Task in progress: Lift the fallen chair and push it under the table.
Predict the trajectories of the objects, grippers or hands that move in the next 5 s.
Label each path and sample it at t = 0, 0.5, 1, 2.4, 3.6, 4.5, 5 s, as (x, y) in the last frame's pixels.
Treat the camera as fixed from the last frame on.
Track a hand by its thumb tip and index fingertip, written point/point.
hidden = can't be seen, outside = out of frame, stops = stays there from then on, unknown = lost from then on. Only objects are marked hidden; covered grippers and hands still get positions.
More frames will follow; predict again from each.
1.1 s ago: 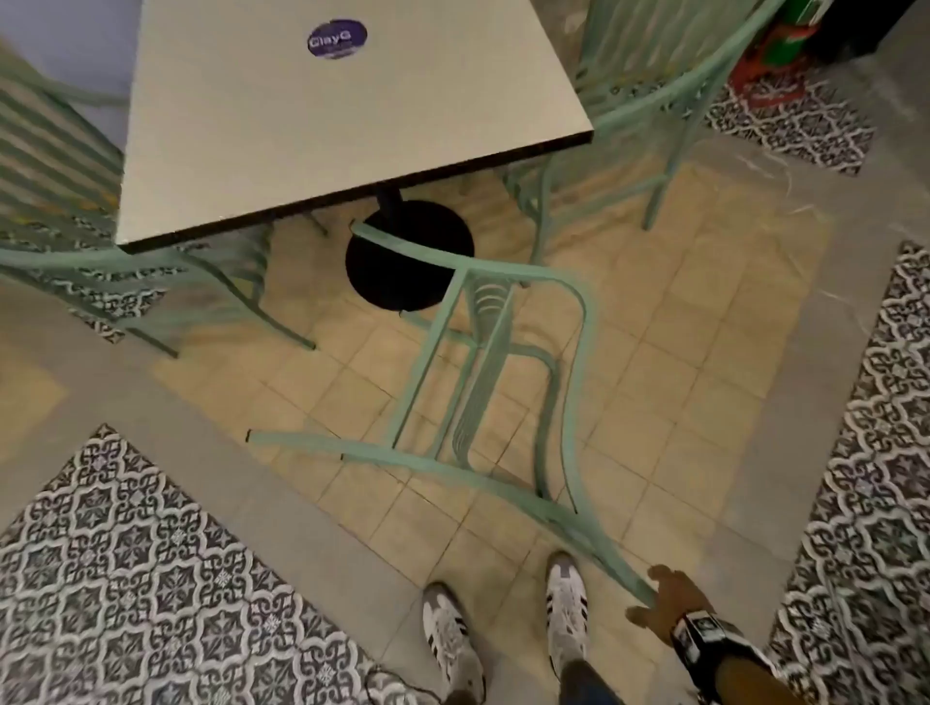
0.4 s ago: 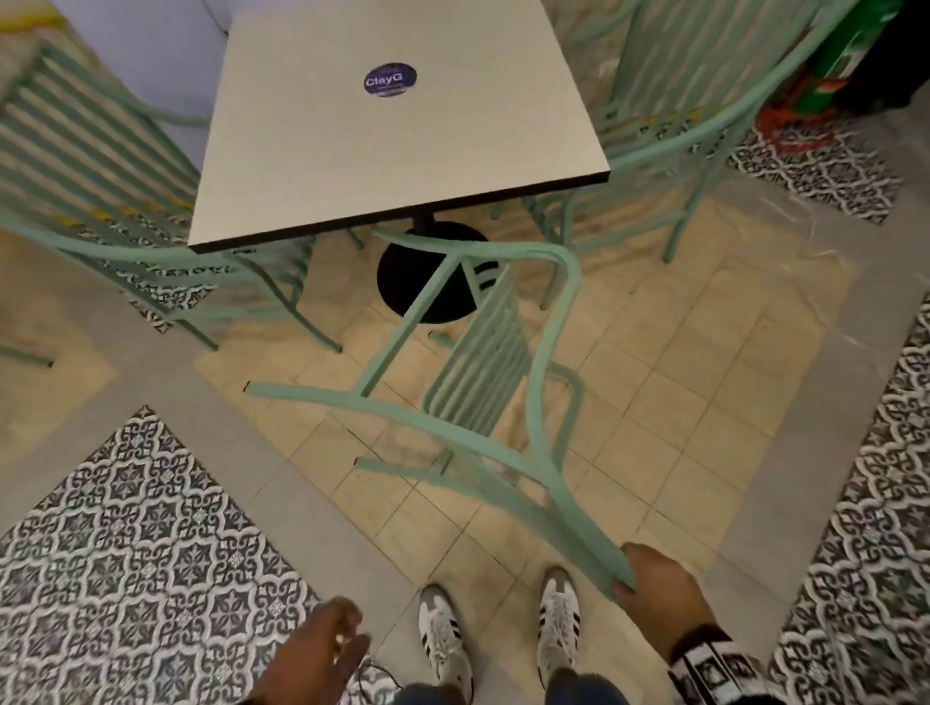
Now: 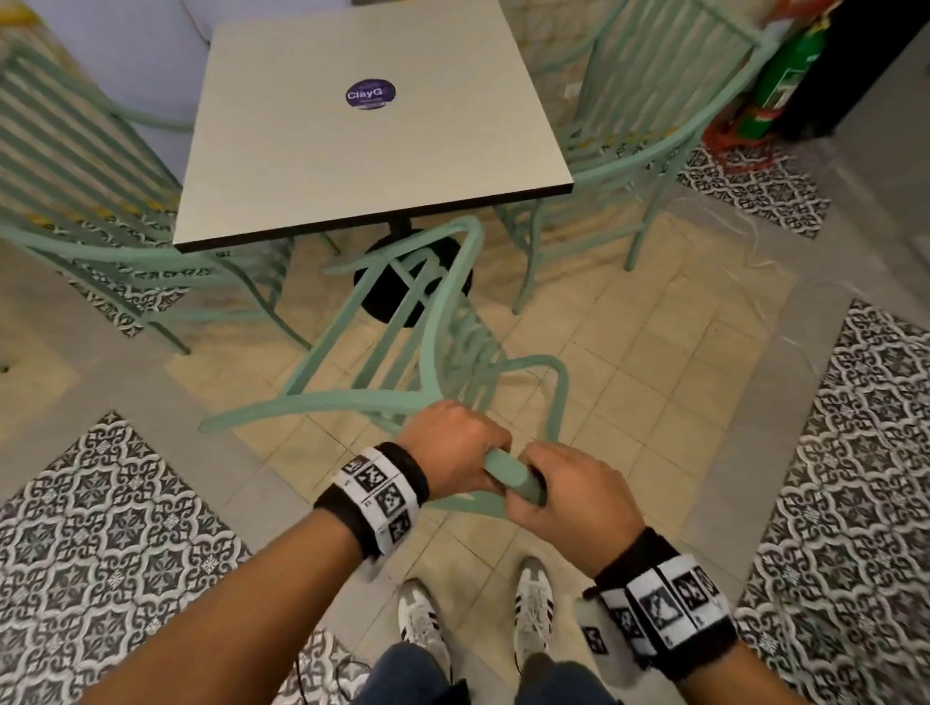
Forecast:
green slatted chair: (443, 381) (427, 425) (382, 431) hidden hidden hidden hidden
left hand: (510, 483)/(493, 458) (386, 502)/(380, 490) (198, 545)/(213, 517) unknown
right hand: (505, 492)/(522, 482) (595, 608)/(584, 582) (561, 493)/(552, 466) unknown

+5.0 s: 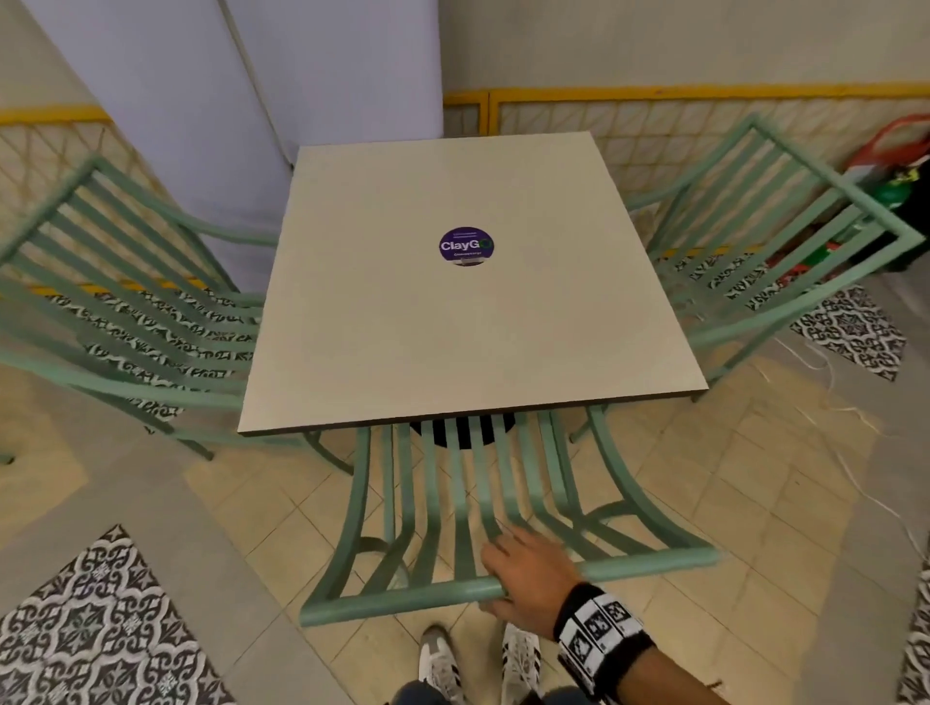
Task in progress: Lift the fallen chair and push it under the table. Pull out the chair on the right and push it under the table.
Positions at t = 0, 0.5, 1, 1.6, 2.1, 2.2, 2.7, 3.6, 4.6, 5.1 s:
green slatted chair: (734, 269) (734, 269) (734, 269) (734, 269) hidden hidden hidden hidden hidden (648, 303)

